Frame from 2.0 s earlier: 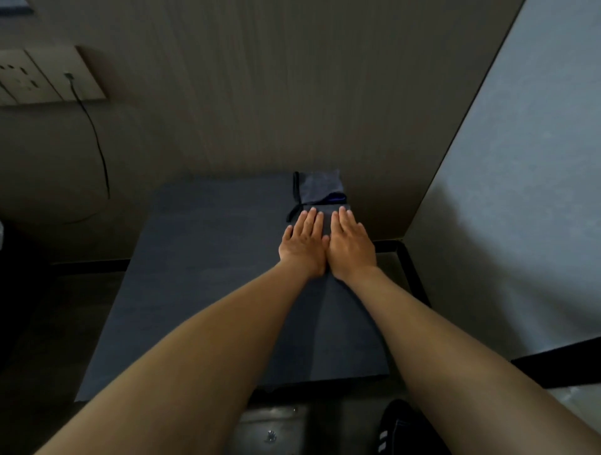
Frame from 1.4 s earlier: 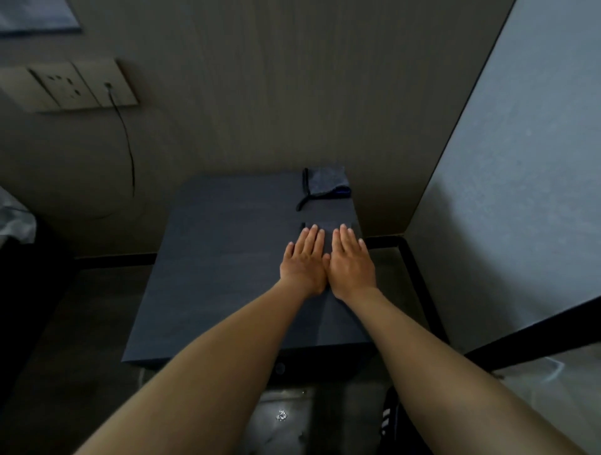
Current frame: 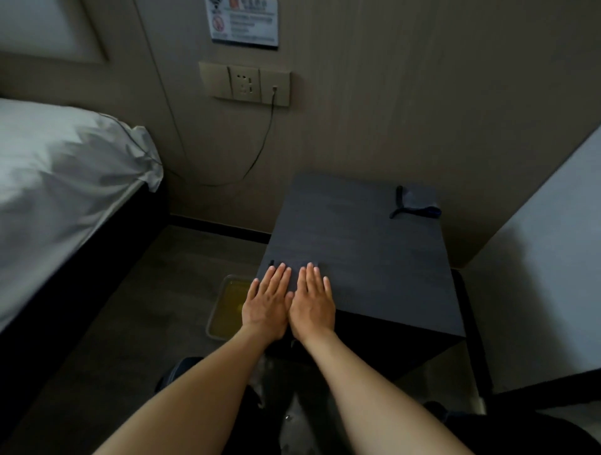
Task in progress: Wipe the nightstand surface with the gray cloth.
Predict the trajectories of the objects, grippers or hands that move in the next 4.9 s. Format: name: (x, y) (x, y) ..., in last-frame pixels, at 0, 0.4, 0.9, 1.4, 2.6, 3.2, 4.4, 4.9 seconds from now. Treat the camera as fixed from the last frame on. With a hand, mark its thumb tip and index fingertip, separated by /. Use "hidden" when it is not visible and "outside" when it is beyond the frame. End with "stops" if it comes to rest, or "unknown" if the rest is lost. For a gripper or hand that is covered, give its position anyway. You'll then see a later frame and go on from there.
gray cloth with blue reverse side: (292, 281) (271, 273) (323, 260) (412, 271) (312, 252) (282, 238) (433, 243) (426, 243)
left hand: (290, 293)/(285, 266) (269, 284)/(263, 259) (322, 267)/(316, 244) (411, 278)/(404, 253) (309, 257)/(304, 236) (279, 246)/(272, 227) (433, 250)/(425, 229) (424, 251)/(417, 231)
right hand: (293, 287)/(307, 264) (270, 278)/(283, 255) (325, 266)/(336, 247) (413, 280)/(425, 262) (313, 259)/(326, 239) (284, 245)/(294, 226) (436, 252)/(447, 237) (428, 252)/(440, 235)

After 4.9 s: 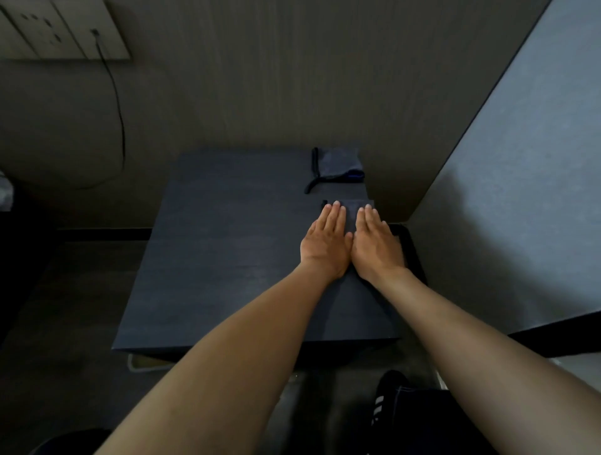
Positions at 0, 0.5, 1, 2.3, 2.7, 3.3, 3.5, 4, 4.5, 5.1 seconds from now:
gray cloth with blue reverse side: (349, 220) (244, 219) (171, 216) (281, 189) (286, 190) (287, 161) (276, 159) (198, 165) (210, 164) (285, 171)
left hand: (348, 231)/(338, 205) (241, 229)/(231, 206) (166, 226)/(155, 208) (276, 196)/(267, 174) (281, 199)/(272, 177) (283, 167)/(276, 148) (272, 166)/(265, 147) (195, 171)/(189, 153) (213, 169)/(195, 150) (301, 183)/(290, 151)
right hand: (353, 231)/(366, 205) (246, 229)/(260, 203) (172, 226)/(186, 198) (282, 197)/(297, 177) (285, 201)/(301, 180) (287, 167)/(303, 150) (277, 166)/(292, 149) (198, 171)/(216, 152) (214, 167)/(222, 150) (301, 162)/(315, 142)

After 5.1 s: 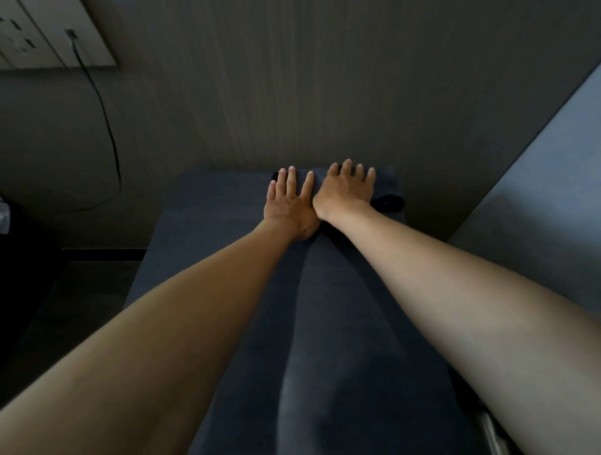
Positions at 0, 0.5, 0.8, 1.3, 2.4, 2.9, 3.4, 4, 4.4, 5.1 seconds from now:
gray cloth with blue reverse side: (302, 195) (336, 195) (361, 198) (383, 213) (384, 215) (394, 328) (386, 314) (385, 290) (387, 281) (363, 360)
folded gray cloth with black trim: (380, 190) (380, 180) (391, 167) (413, 153) (405, 171) (390, 196) (374, 199) (372, 181) stops
left hand: (321, 210)/(308, 170) (360, 197)/(345, 172) (384, 201)/(368, 174) (397, 223)/(371, 190) (404, 224)/(394, 193) (423, 343)/(410, 291) (424, 336)/(409, 285) (430, 312)/(407, 261) (422, 301)/(400, 250) (390, 380)/(358, 318)
right hand: (322, 185)/(339, 160) (367, 190)/(377, 182) (394, 166)/(398, 161) (413, 155)/(413, 164) (410, 170)/(411, 169) (398, 198)/(401, 197) (333, 200)/(370, 184) (327, 176)/(371, 160) (343, 181)/(373, 158) (373, 326)/(375, 292)

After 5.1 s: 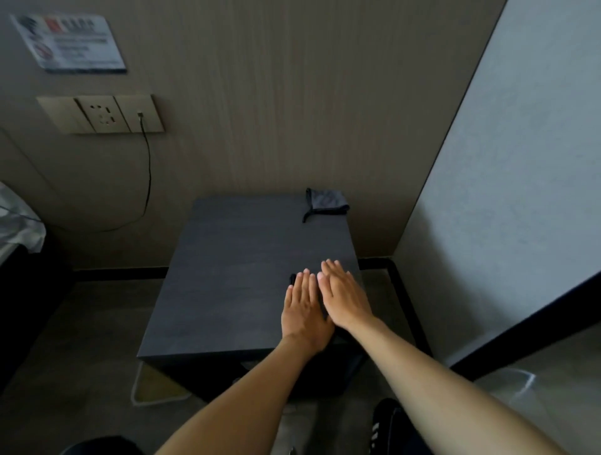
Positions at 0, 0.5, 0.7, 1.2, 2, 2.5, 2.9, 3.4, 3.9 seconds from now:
gray cloth with blue reverse side: (317, 296) (315, 325) (286, 324) (183, 332) (202, 293) (306, 270) (342, 259) (340, 231) (345, 240)
left hand: (333, 306)/(314, 272) (313, 337)/(309, 306) (285, 335)/(279, 305) (182, 338)/(175, 310) (202, 296)/(192, 274) (305, 274)/(296, 252) (343, 263)/(334, 243) (344, 233)/(335, 217) (349, 246)/(339, 227)
right hand: (321, 273)/(325, 260) (317, 331)/(324, 303) (288, 330)/(297, 300) (184, 332)/(195, 302) (206, 291)/(214, 266) (310, 272)/(318, 251) (348, 262)/(355, 244) (346, 235)/(350, 225) (350, 246)/(352, 236)

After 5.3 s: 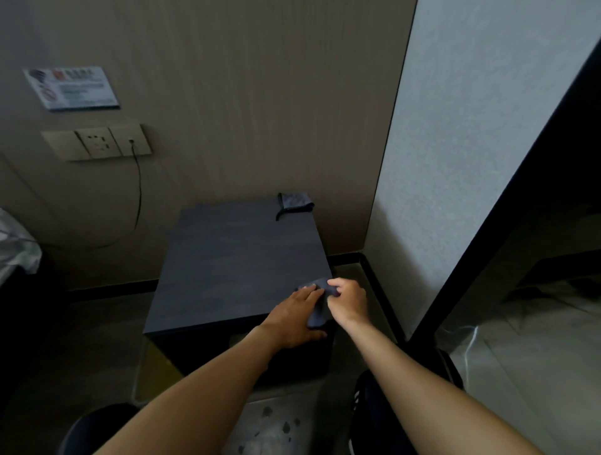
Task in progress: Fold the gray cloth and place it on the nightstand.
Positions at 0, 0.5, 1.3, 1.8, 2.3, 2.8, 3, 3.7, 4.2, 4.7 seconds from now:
gray cloth with blue reverse side: (318, 300) (292, 291) (255, 272) (277, 300) (271, 293) (267, 293) (270, 286) (238, 302) (264, 301) (266, 293)
left hand: (326, 333)/(321, 286) (279, 292)/(270, 289) (252, 232)/(242, 254) (229, 301)/(227, 299) (229, 293)/(221, 264) (223, 287)/(219, 282) (220, 273)/(216, 285) (259, 252)/(242, 267) (227, 253)/(215, 267) (252, 287)/(248, 272)
right hand: (331, 296)/(329, 282) (312, 285)/(304, 273) (263, 289)/(264, 273) (305, 255)/(295, 255) (308, 258)/(314, 248) (311, 272)/(311, 267) (314, 260)/(312, 269) (267, 302)/(262, 274) (262, 278)/(260, 275) (279, 286)/(279, 269)

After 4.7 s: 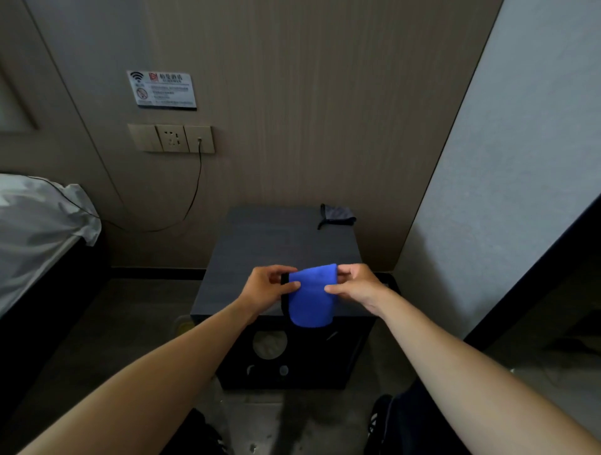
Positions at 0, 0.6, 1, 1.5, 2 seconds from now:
gray cloth with blue reverse side: (311, 296) (314, 286) (316, 275) (336, 249) (338, 234)
left hand: (299, 287)/(296, 273) (295, 278)/(291, 278) (297, 255)/(298, 258) (320, 239)/(315, 238) (327, 229)/(320, 223)
right hand: (324, 291)/(324, 275) (328, 277)/(333, 274) (327, 266)/(333, 257) (346, 241)/(354, 238) (348, 230)/(353, 228)

